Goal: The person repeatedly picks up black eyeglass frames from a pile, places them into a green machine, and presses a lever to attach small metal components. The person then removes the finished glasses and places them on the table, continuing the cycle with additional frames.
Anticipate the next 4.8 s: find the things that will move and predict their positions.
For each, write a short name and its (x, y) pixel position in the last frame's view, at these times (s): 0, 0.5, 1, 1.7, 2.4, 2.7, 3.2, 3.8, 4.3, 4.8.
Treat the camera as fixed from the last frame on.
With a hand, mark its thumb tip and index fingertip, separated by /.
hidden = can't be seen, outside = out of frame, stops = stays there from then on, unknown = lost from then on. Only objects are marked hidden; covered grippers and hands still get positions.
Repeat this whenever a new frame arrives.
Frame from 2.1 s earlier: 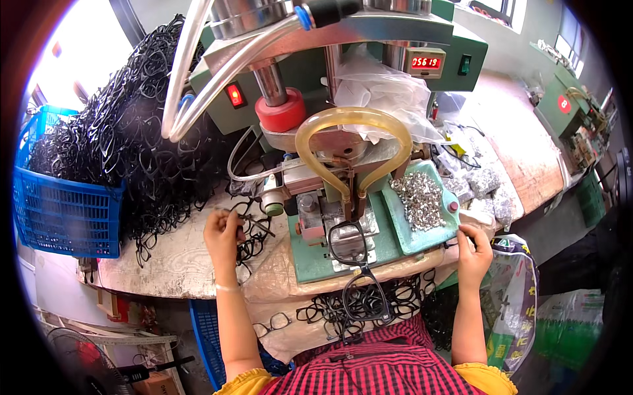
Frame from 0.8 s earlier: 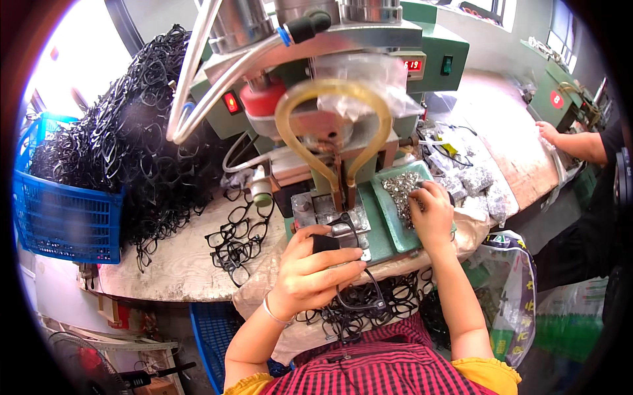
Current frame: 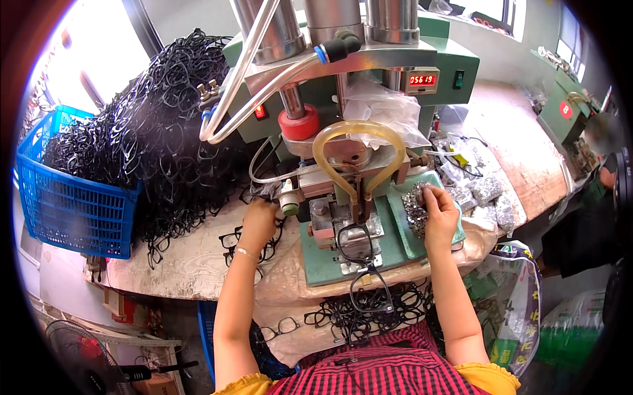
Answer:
black eyeglass frame: (262, 200) (253, 213) (254, 248) (364, 270) (370, 268) (370, 268) (370, 268) hidden hidden hidden
black eyeglass frame: hidden hidden hidden hidden hidden hidden (249, 219) (245, 205) (263, 209) (363, 264)
left hand: (271, 217)/(272, 212) (247, 214)/(246, 204) (260, 242)/(261, 227) (359, 280)/(370, 272) unknown
right hand: (427, 194)/(424, 191) (407, 227)/(407, 220) (365, 221)/(380, 188) (425, 216)/(426, 212) (416, 215)/(421, 212) (432, 211)/(433, 207) (424, 222)/(425, 214) (355, 224)/(370, 199) (359, 220)/(373, 192) (426, 216)/(428, 209)

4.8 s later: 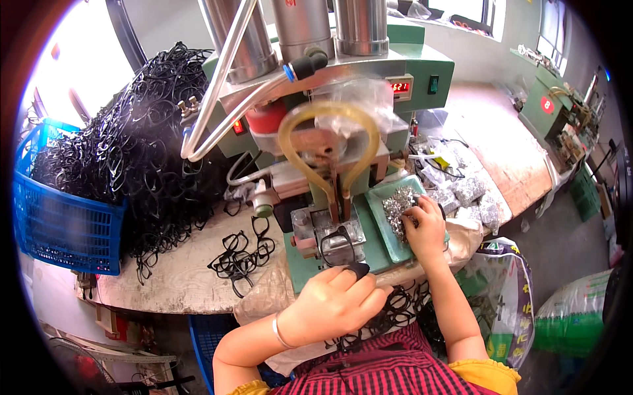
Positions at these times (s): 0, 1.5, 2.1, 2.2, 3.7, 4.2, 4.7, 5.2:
black eyeglass frame: hidden (234, 246) (277, 237) (281, 261) (349, 273) (349, 273) hidden hidden
black eyeglass frame: hidden hidden hidden hidden (224, 251) (245, 245) (339, 269) (347, 274)
left hand: (377, 293)/(365, 297) (227, 244)/(232, 248) (293, 257)/(295, 250) (307, 266)/(308, 261) (218, 243)/(222, 247) (237, 248)/(241, 242) (334, 278)/(337, 274) (321, 296)/(326, 288)
right hand: (407, 218)/(409, 210) (375, 226)/(376, 213) (355, 237)/(359, 208) (364, 234)/(366, 209) (435, 238)/(434, 232) (351, 225)/(362, 197) (395, 224)/(397, 209) (390, 205)/(390, 199)

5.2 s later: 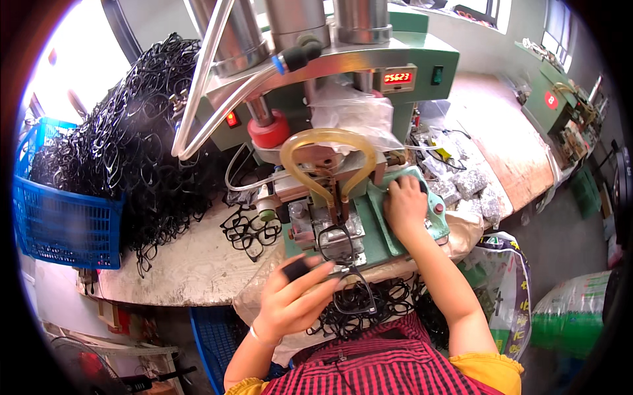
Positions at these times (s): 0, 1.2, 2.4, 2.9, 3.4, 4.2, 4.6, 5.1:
black eyeglass frame: hidden (244, 241) (348, 268) (351, 269) (351, 269) hidden hidden hidden
black eyeglass frame: hidden hidden hidden hidden (227, 227) (236, 228) (238, 230) (351, 270)
left hand: (321, 291)/(326, 283) (239, 234)/(241, 235) (345, 285)/(350, 274) (236, 223)/(230, 214) (229, 231)/(234, 225) (253, 228)/(248, 219) (252, 235)/(246, 223) (351, 278)/(358, 270)
right hand: (392, 197)/(393, 191) (360, 213)/(359, 202) (395, 201)/(395, 195) (397, 194)/(398, 189) (418, 232)/(418, 225) (345, 222)/(359, 191) (344, 221)/(356, 188) (418, 207)/(428, 183)

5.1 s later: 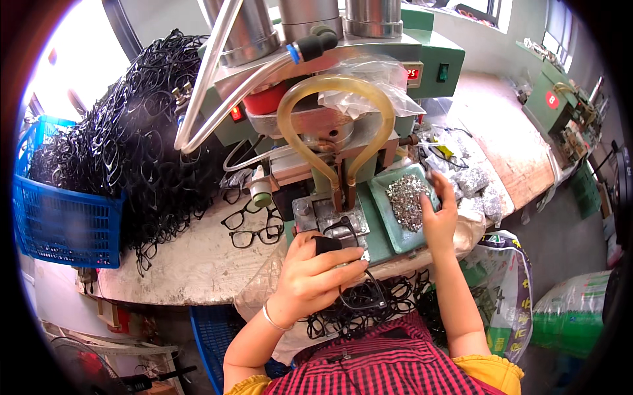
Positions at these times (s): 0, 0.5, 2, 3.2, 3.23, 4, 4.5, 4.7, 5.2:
black eyeglass frame: hidden hidden (237, 287) (339, 263) (349, 265) stops
black eyeglass frame: hidden hidden (248, 238) (248, 238) (248, 238) (248, 238) (262, 233) (246, 243) (252, 233)
left hand: (354, 273)/(362, 265) (315, 281)/(309, 270) (251, 283)/(259, 269) (333, 264)/(338, 260) (346, 270)/(352, 265) (257, 244)/(250, 235) (259, 220)/(260, 224) (247, 234)/(251, 234) (246, 240)/(248, 231)
right hand: (420, 203)/(428, 179) (413, 199)/(416, 198) (388, 209)/(386, 202) (374, 220)/(376, 183) (379, 215)/(381, 180) (404, 205)/(407, 202) (402, 198)/(401, 191) (420, 220)/(420, 213) (352, 215)/(362, 185)

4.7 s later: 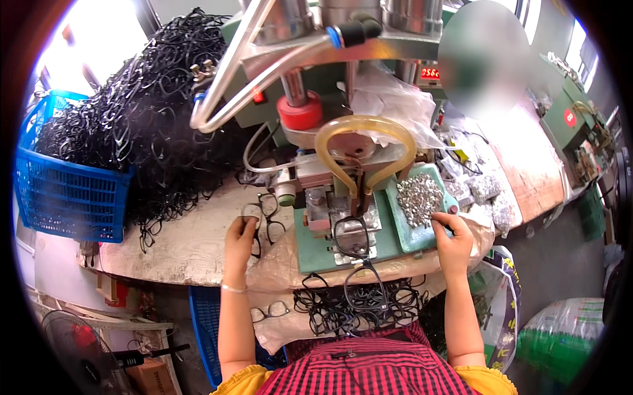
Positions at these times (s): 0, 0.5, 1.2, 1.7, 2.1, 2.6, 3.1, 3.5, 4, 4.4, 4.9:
black eyeglass frame: (252, 229) (260, 221) (362, 260) (359, 262) (359, 262) (359, 262) (359, 262) hidden hidden hidden hidden
black eyeglass frame: (271, 217) (271, 217) (271, 217) (260, 222) (254, 224) (248, 226) (231, 225) (258, 189) (259, 186) (359, 260) (359, 262)
left hand: (254, 219)/(258, 219) (254, 227)/(256, 218) (361, 271)/(369, 262) (298, 201)/(266, 180) (268, 194)/(253, 177) (249, 222)/(244, 218) (245, 219)/(249, 207) (257, 204)/(259, 182) (254, 205)/(258, 182) (346, 275)/(369, 266) (282, 261)/(269, 246)
right hand: (431, 222)/(432, 215) (365, 210)/(378, 181) (420, 211)/(422, 204) (429, 201)/(430, 197) (409, 190)/(410, 185) (412, 217)/(413, 207) (361, 209)/(373, 177) (352, 211)/(371, 176) (354, 213)/(374, 174) (437, 215)/(448, 195) (425, 211)/(427, 210)

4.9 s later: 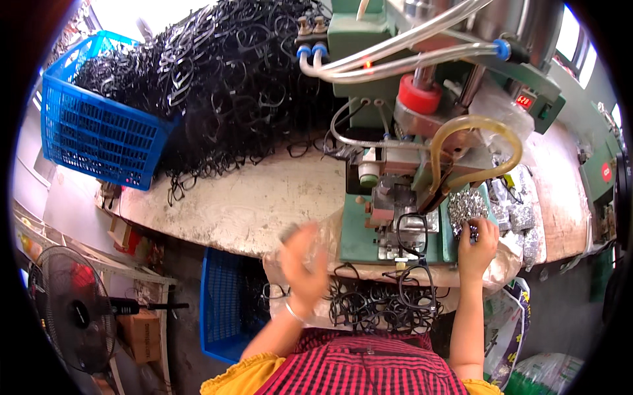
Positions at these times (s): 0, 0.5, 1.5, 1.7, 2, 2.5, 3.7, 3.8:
black eyeglass frame: (310, 147) (309, 146) (304, 196) (307, 203) (413, 273) (411, 258) (405, 258) (405, 258)
left hand: (327, 243)/(319, 226) (320, 155)/(319, 151) (301, 208)/(297, 205) (306, 214)/(302, 212) (413, 255)/(416, 273) (405, 258)/(414, 270) (295, 194)/(290, 196) (291, 195)/(289, 198)
right hand: (468, 225)/(471, 224) (473, 222)/(474, 216) (421, 208)/(442, 177) (423, 231)/(440, 194) (463, 219)/(470, 215) (452, 199)/(455, 198) (438, 210)/(442, 199) (435, 209)/(442, 196)

